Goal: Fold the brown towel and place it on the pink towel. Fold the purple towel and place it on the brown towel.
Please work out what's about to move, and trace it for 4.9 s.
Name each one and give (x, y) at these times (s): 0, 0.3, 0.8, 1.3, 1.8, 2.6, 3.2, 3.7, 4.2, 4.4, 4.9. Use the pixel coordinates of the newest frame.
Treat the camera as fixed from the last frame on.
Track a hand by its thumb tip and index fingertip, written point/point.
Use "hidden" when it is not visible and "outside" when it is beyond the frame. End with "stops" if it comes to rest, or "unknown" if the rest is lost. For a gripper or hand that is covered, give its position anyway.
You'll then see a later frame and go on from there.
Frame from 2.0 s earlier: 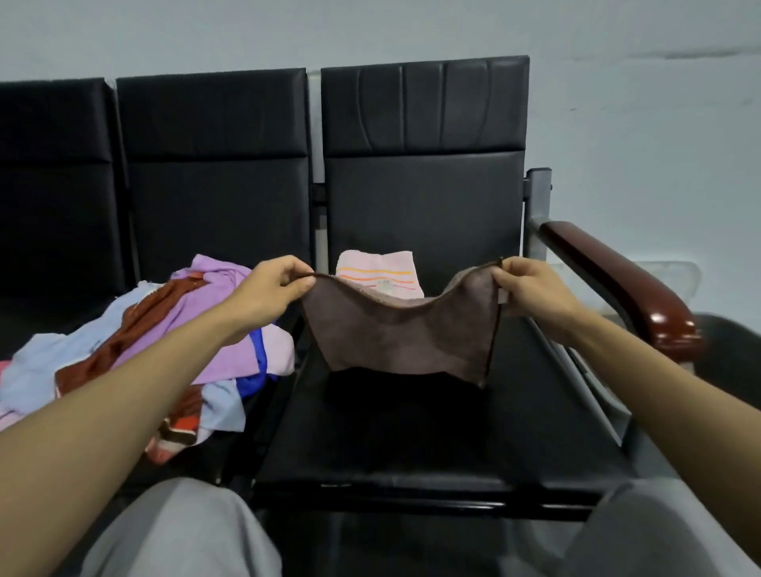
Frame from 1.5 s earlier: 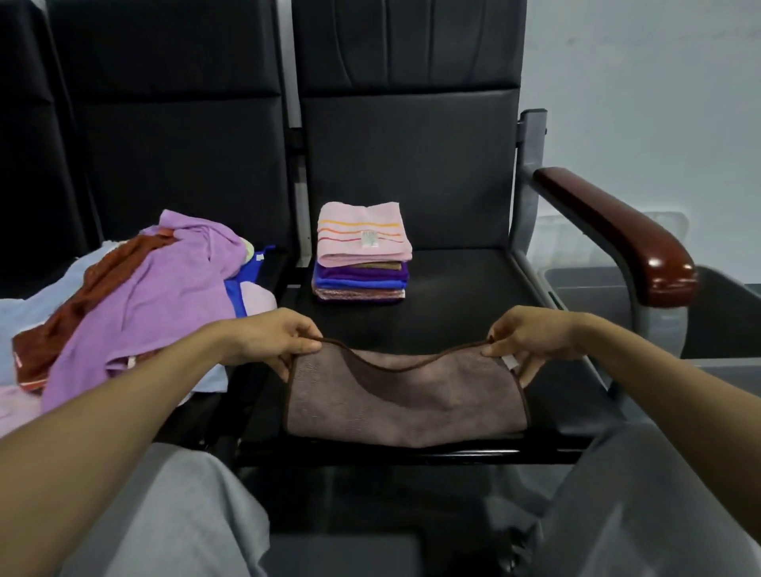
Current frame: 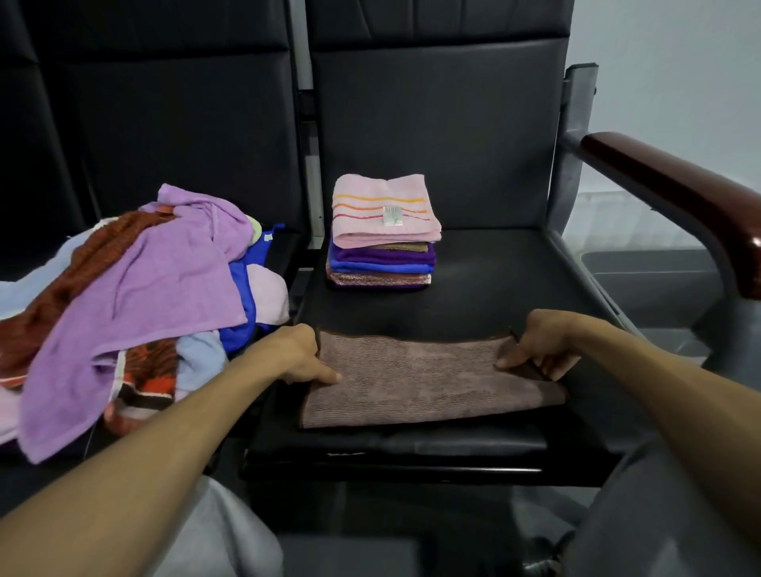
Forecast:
brown towel: (422, 379) (406, 363) (426, 359) (456, 385) (424, 346) (402, 255) (384, 203) (374, 199) stops
purple towel: (143, 292) (143, 292) (143, 292) (143, 292) (143, 292) (143, 292) (143, 292) (143, 292) (143, 292) (74, 280) (4, 277)
left hand: (342, 376)/(310, 373) (319, 330)/(310, 329) (413, 291)/(408, 295) (477, 324)/(478, 335) (382, 308)/(397, 305) (372, 242)/(366, 239) (364, 203)/(359, 186) (306, 244)/(317, 229) (164, 312)/(164, 290) (154, 326)/(152, 311) (150, 272)/(158, 272)
right hand: (498, 369)/(527, 365) (477, 339)/(488, 358) (478, 344)/(465, 346) (488, 338)/(476, 353) (432, 297)/(454, 304) (433, 237)/(437, 230) (407, 202)/(416, 194) (373, 217)/(369, 200) (241, 302)/(247, 292) (213, 314)/(223, 301) (212, 255)/(206, 284)

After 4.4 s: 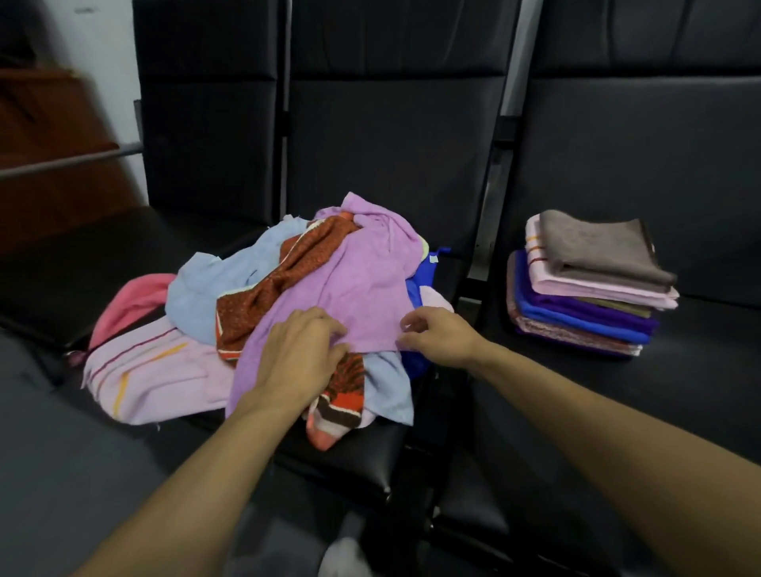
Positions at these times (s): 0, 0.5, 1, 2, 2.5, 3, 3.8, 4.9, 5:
purple towel: (345, 292) (337, 284) (407, 343) (414, 350) (410, 336) (590, 247) outside outside outside
left hand: (349, 337)/(346, 321) (378, 288)/(387, 291) (369, 276)/(385, 271) (396, 303)/(392, 323) (352, 246)/(363, 239) outside outside outside outside
right hand: (397, 337)/(402, 323) (413, 277)/(397, 304) (455, 312)/(419, 296) (444, 311)/(444, 313) (507, 246)/(485, 235) outside unknown

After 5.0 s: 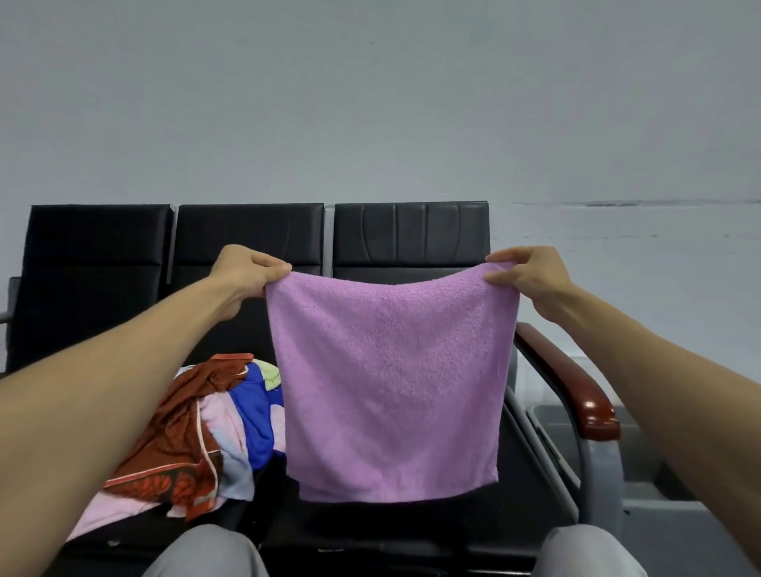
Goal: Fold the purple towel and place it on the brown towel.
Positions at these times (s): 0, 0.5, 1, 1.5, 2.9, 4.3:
purple towel: (392, 387) (398, 394) (386, 385) (385, 388) (391, 457) (397, 469)
left hand: (288, 272)/(287, 267) (295, 280)/(288, 275) (288, 283)/(285, 278) (284, 282)/(280, 278) (308, 463)/(313, 462) (330, 439)/(323, 455)
right hand: (483, 280)/(485, 259) (496, 278)/(501, 270) (508, 282)/(499, 278) (517, 280)/(497, 277) (479, 462)/(475, 459) (457, 469)/(470, 477)

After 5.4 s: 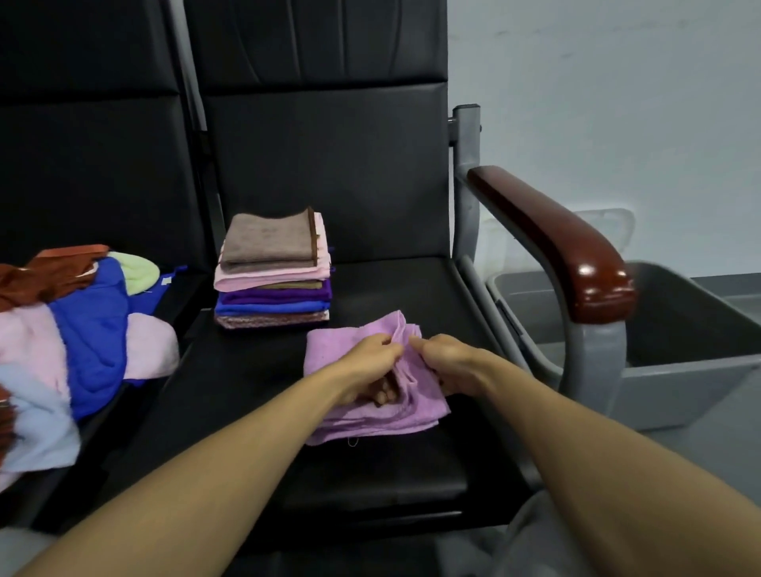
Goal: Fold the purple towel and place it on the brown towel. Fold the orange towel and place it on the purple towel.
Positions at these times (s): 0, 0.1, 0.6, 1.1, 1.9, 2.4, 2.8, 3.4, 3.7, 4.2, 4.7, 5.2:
purple towel: (386, 407) (399, 388) (346, 378) (271, 318) (262, 216) (277, 236) (285, 233) stops
orange patterned towel: (42, 276) (42, 276) (42, 276) (42, 276) (42, 276) (42, 276) (42, 276) outside outside outside outside outside
left hand: (399, 347)/(409, 364) (387, 340)/(395, 356) (294, 337)/(316, 337) (249, 321)/(264, 337) (217, 201)/(214, 199) (234, 235)/(225, 224) (152, 298)/(160, 277) outside outside outside outside outside
right hand: (407, 337)/(400, 367) (409, 327)/(399, 366) (376, 339)/(400, 339) (291, 263)/(286, 267) (300, 192)/(296, 189) (321, 233)/(325, 217) (238, 249)/(232, 209) (4, 371)/(15, 346) outside outside (60, 379)/(54, 367) (24, 381)/(34, 382)

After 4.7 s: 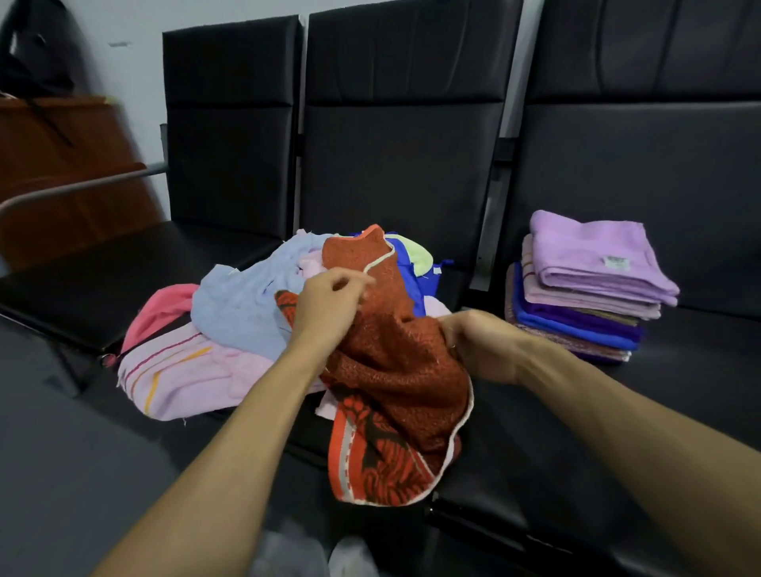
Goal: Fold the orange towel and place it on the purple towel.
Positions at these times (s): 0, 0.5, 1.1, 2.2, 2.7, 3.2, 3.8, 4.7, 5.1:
orange patterned towel: (390, 363) (388, 362) (376, 346) (488, 241) (709, 256) (709, 305) (738, 336) (727, 322) (716, 292)
left hand: (360, 281)/(379, 281) (370, 303)/(379, 312) (286, 273)/(296, 277) outside outside (604, 1)/(576, 9) (532, 62)/(552, 65) (606, 106)/(589, 84) (602, 93)/(588, 97)
right hand: (448, 351)/(420, 334) (400, 339)/(392, 339) (425, 309)/(422, 306) outside/(724, 9) outside outside outside outside outside

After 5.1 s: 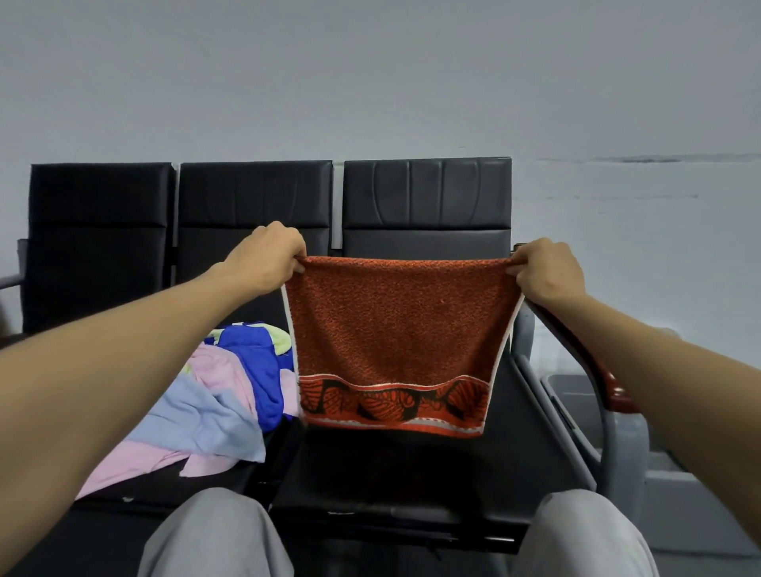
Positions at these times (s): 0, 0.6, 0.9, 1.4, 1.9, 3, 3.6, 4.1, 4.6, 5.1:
orange patterned towel: (398, 341) (404, 375) (396, 393) (398, 431) (395, 443) stops
left hand: (303, 264)/(302, 263) (305, 270)/(306, 276) (316, 309)/(320, 309) (324, 401)/(328, 398) (327, 440)/(321, 449) (346, 423)/(345, 379) (391, 443)/(400, 423) (392, 442)/(398, 424) (308, 420)/(295, 409) (317, 430)/(314, 430)
right hand: (513, 268)/(508, 264) (524, 265)/(508, 266) (494, 312)/(487, 308) (479, 397)/(473, 395) (478, 431)/(490, 442) (457, 416)/(474, 428) (460, 418)/(469, 423) (474, 411)/(481, 421) (448, 404)/(457, 413) (454, 434)/(457, 439)

